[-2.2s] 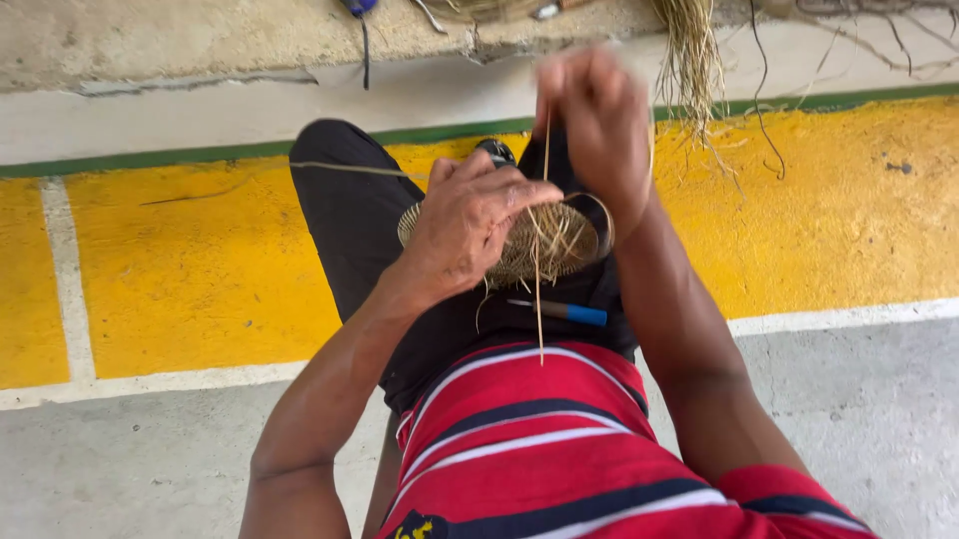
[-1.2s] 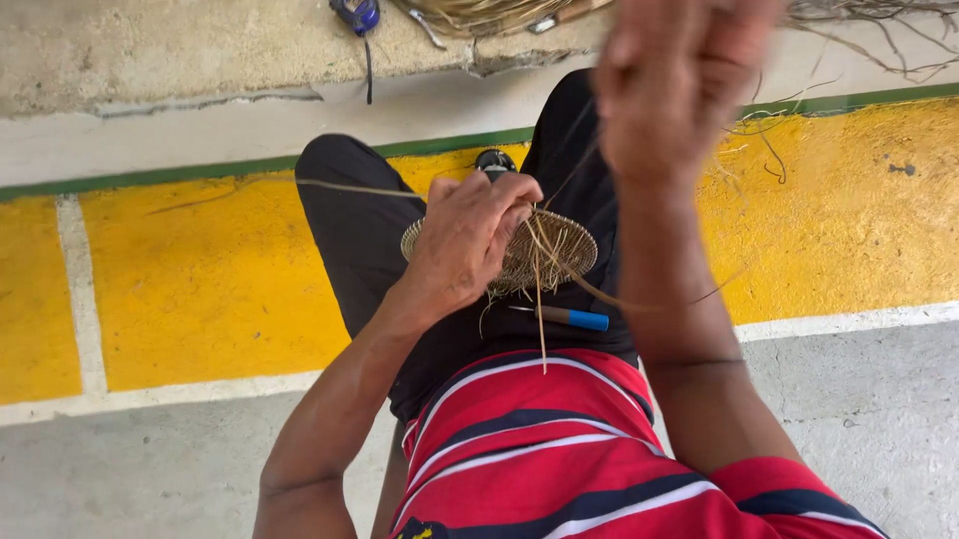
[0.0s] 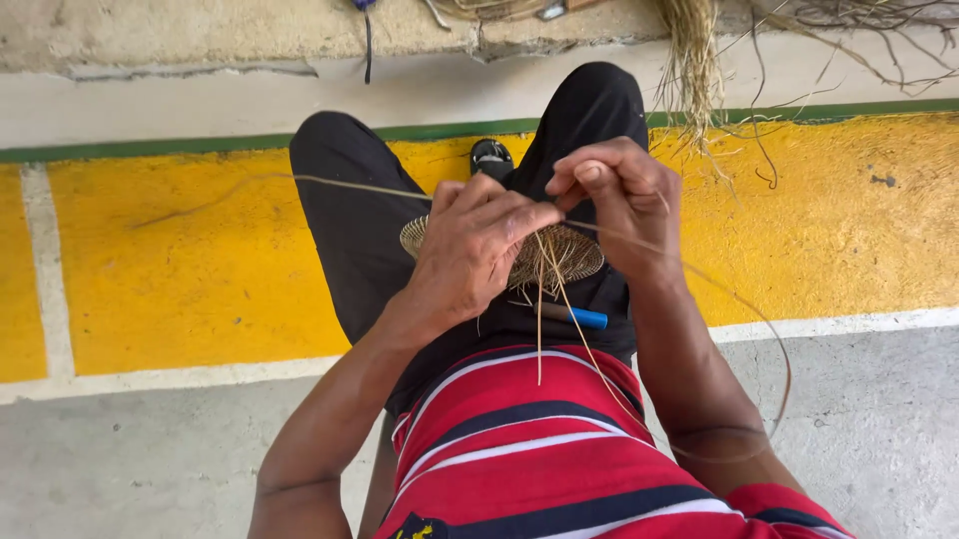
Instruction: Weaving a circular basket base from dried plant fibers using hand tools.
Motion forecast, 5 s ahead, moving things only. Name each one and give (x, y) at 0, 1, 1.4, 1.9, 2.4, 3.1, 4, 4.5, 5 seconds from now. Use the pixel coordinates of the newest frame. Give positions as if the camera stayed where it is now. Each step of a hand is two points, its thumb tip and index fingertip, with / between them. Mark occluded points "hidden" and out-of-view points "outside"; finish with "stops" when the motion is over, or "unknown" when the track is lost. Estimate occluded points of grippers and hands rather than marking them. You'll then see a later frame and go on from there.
long dried fiber weaving strand: (779, 352) (553, 138) (547, 141) (524, 141) (519, 143) (541, 146) (617, 125) (707, 233) (897, 224)
left hand: (530, 236)/(558, 213) (523, 195)/(538, 162) (521, 193)/(534, 168) (524, 194)/(533, 167) (521, 197)/(532, 168) (523, 200)/(533, 171) (545, 223)/(544, 216) (538, 212)/(535, 206) (529, 210)/(551, 196)
right hand: (578, 155)/(563, 162) (576, 204)/(587, 193) (586, 206)/(599, 197) (551, 207)/(560, 196) (546, 208)/(555, 198) (543, 213)/(551, 202) (595, 9)/(580, 27) (555, 96)/(553, 102) (626, 93)/(611, 89)

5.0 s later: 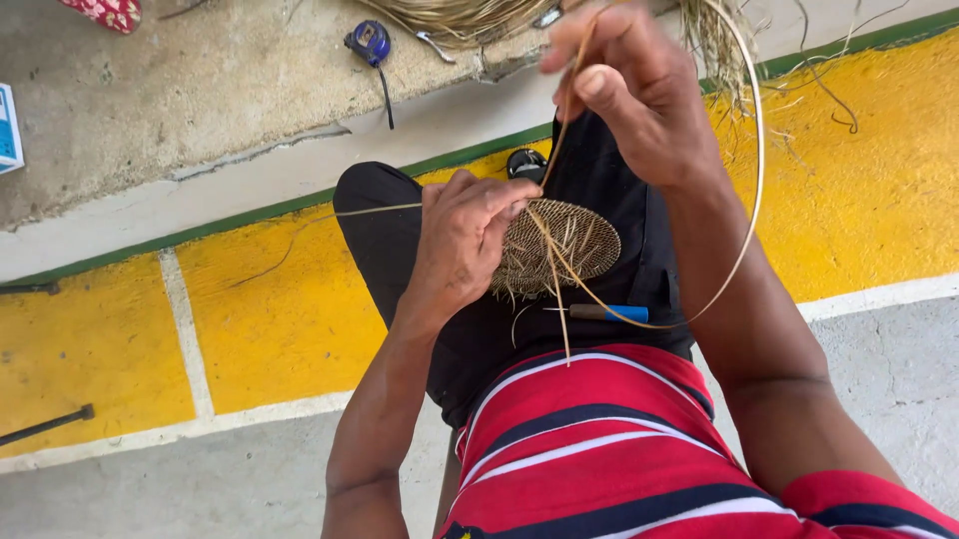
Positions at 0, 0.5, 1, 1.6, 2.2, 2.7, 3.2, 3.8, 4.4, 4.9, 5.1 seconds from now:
round woven basket base: (532, 246) (541, 251) (528, 248) (537, 243) (548, 249) (519, 234) (510, 228) (506, 204) (500, 204) (517, 212) (509, 218)
awl with blue and wood handle: (602, 311) (602, 311) (602, 311) (602, 311) (602, 311) (602, 311) (602, 310) (643, 257) (547, 261) (557, 270) (552, 261)
long dried fiber weaving strand: (758, 165) (754, 377) (647, 322) (525, 139) (515, 113) (401, 170) stops
left hand: (520, 205)/(538, 188) (523, 225)/(552, 202) (521, 213)/(542, 192) (528, 210)/(546, 190) (528, 203)/(543, 191) (501, 189)/(499, 174) (490, 196)/(481, 182) (495, 208)/(475, 193) (497, 223)/(476, 219) (514, 249)/(500, 240) (509, 241)/(488, 234)
right hand: (578, 75)/(568, 74) (547, 207)/(533, 201) (554, 136)/(532, 149) (529, 59)/(524, 110) outside (557, 27)/(567, 36) (606, 313)/(601, 284) (633, 276)/(618, 225) (544, 252)/(515, 226) (555, 264)/(530, 242) (553, 264)/(525, 230)

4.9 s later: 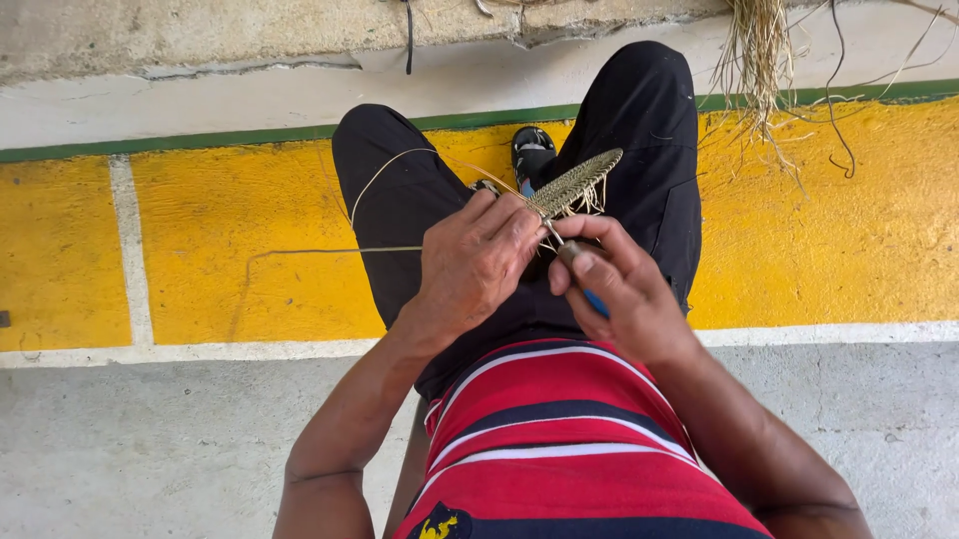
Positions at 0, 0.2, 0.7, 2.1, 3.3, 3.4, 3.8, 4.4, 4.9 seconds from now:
round woven basket base: (554, 195) (544, 200) (547, 203) (502, 197) (532, 201) stops
awl with blue and wood handle: (577, 262) (572, 252) (570, 258) (577, 223) (574, 239) (574, 246) (579, 241) (573, 251) (573, 252)
left hand: (542, 234)/(531, 222) (538, 225)/(519, 214) (540, 240)/(517, 228) (476, 221)/(445, 214) (543, 211)/(526, 192) (543, 209)/(526, 192) (545, 220)/(531, 193) (539, 218)/(528, 203) (537, 217)/(527, 200)
right hand: (582, 256)/(559, 228) (580, 256)/(556, 215) (579, 252)/(552, 226) (582, 234)/(566, 188) (578, 257)/(560, 210) (573, 263)/(561, 209) (585, 245)/(561, 207) (566, 260)/(556, 216) (562, 266)/(554, 217)

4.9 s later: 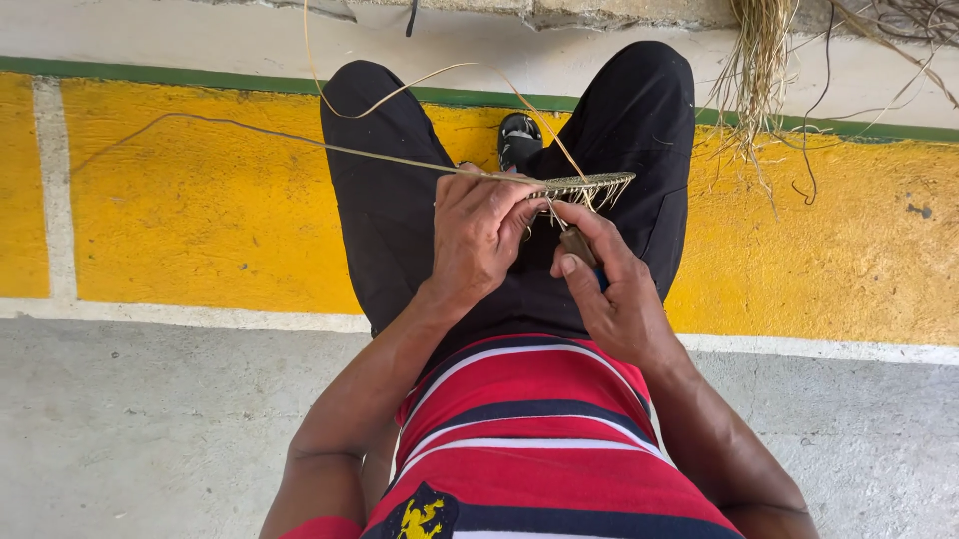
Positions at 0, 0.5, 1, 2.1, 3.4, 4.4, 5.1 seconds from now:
round woven basket base: (548, 189) (550, 185) (550, 182) (548, 181) (542, 179) (500, 118) (507, 144)
awl with blue and wood handle: (577, 246) (570, 236) (576, 246) (572, 242) (564, 237) (568, 294) (572, 304)
left hand: (542, 206)/(537, 186) (535, 208)/(539, 186) (538, 211)/(541, 190) (530, 208)/(534, 185) (527, 209)/(526, 187) (429, 100)/(430, 105) (415, 111)/(422, 114)
right hand: (563, 259)/(561, 207) (574, 251)/(555, 207) (564, 257)/(560, 210) (556, 252)/(552, 204) (555, 246)/(544, 200) (567, 306)/(566, 266) (579, 313)/(612, 305)

